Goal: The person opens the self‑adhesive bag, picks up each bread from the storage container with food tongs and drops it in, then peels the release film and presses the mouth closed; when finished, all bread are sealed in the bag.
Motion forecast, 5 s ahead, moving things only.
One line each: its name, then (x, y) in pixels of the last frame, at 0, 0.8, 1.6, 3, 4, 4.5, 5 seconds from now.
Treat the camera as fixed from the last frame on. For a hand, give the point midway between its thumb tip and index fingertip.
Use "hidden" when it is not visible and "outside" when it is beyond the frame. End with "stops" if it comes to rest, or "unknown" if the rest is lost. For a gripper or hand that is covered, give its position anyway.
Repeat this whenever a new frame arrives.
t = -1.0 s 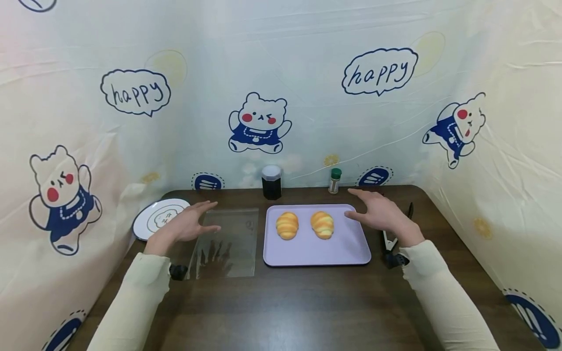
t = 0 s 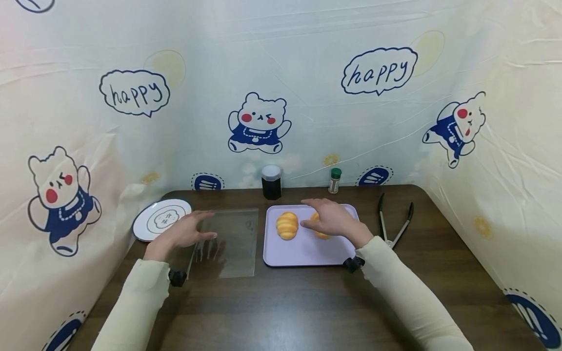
left hand: (207, 224) (205, 227) (204, 230) (201, 241) (202, 243) (201, 237) (204, 228)
right hand: (294, 213) (262, 225) (248, 238) (244, 249) (247, 250) (246, 242) (261, 225)

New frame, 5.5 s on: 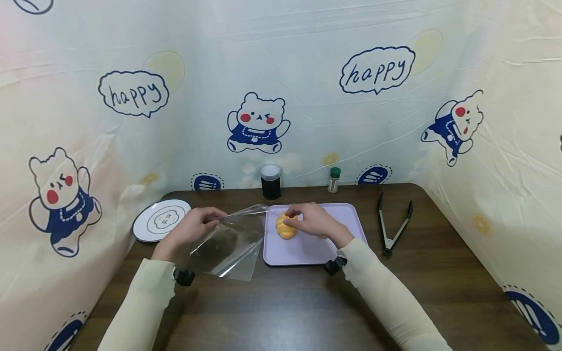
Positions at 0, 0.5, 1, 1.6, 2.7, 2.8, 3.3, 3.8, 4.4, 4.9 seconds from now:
clear plastic self-adhesive bag: (230, 243) (231, 242) (237, 241) (241, 244) (248, 250) (248, 250) (248, 249) (248, 246) (249, 243) (248, 241)
left hand: (213, 220) (218, 219) (220, 219) (223, 220) (261, 223) (263, 223) (262, 224) (262, 220) (256, 220) (260, 224)
right hand: (276, 220) (279, 212) (270, 213) (264, 218) (264, 222) (264, 223) (267, 222) (266, 224) (271, 223) (275, 226)

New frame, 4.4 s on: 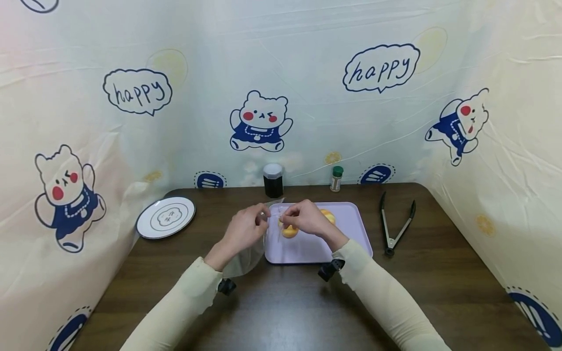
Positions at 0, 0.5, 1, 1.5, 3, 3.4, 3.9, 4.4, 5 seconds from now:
left hand: (258, 219) (262, 222) (261, 230) (257, 222) (263, 226) (258, 228) stops
right hand: (273, 221) (277, 225) (274, 226) (276, 229) (279, 222) (300, 216) (335, 212) (370, 220) (387, 227)

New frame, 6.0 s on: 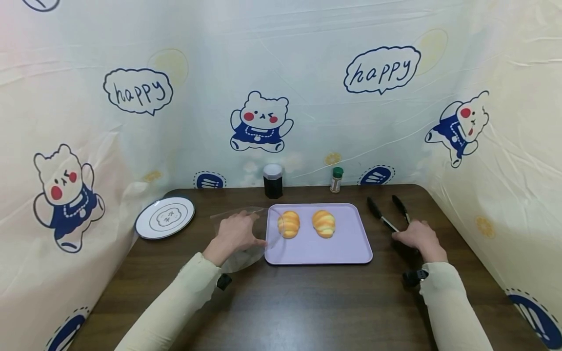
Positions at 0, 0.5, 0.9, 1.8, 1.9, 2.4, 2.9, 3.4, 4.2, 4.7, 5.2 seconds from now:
black and steel food tongs: (396, 220) (394, 218) (386, 214) (340, 216) (335, 218) (319, 223) (314, 226) (314, 225) (324, 215) (318, 221) (314, 226)
golden croissant-shaped bread: (289, 224) (289, 224) (289, 224) (289, 224) (289, 224) (289, 224) (289, 224) (287, 224) (290, 211) (282, 219) (277, 227)
right hand: (396, 236) (395, 229) (390, 223) (348, 221) (343, 223) (327, 227) (321, 229) (320, 228) (333, 221) (327, 224) (324, 229)

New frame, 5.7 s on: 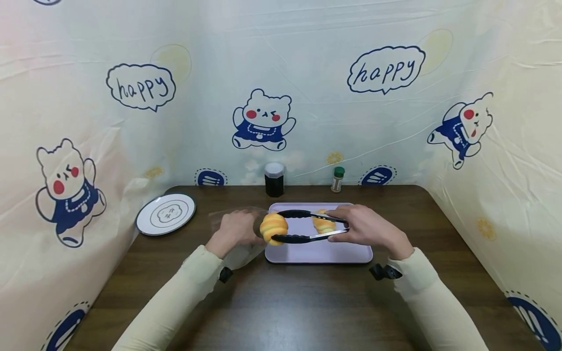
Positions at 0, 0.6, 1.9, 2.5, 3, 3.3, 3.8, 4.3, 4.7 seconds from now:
black and steel food tongs: (311, 226) (306, 222) (307, 222) (304, 225) (302, 226) (301, 226) (298, 230) (298, 235) (299, 236)
right hand: (319, 228) (315, 224) (316, 224) (311, 227) (309, 227) (308, 227) (306, 231) (307, 237) (307, 236)

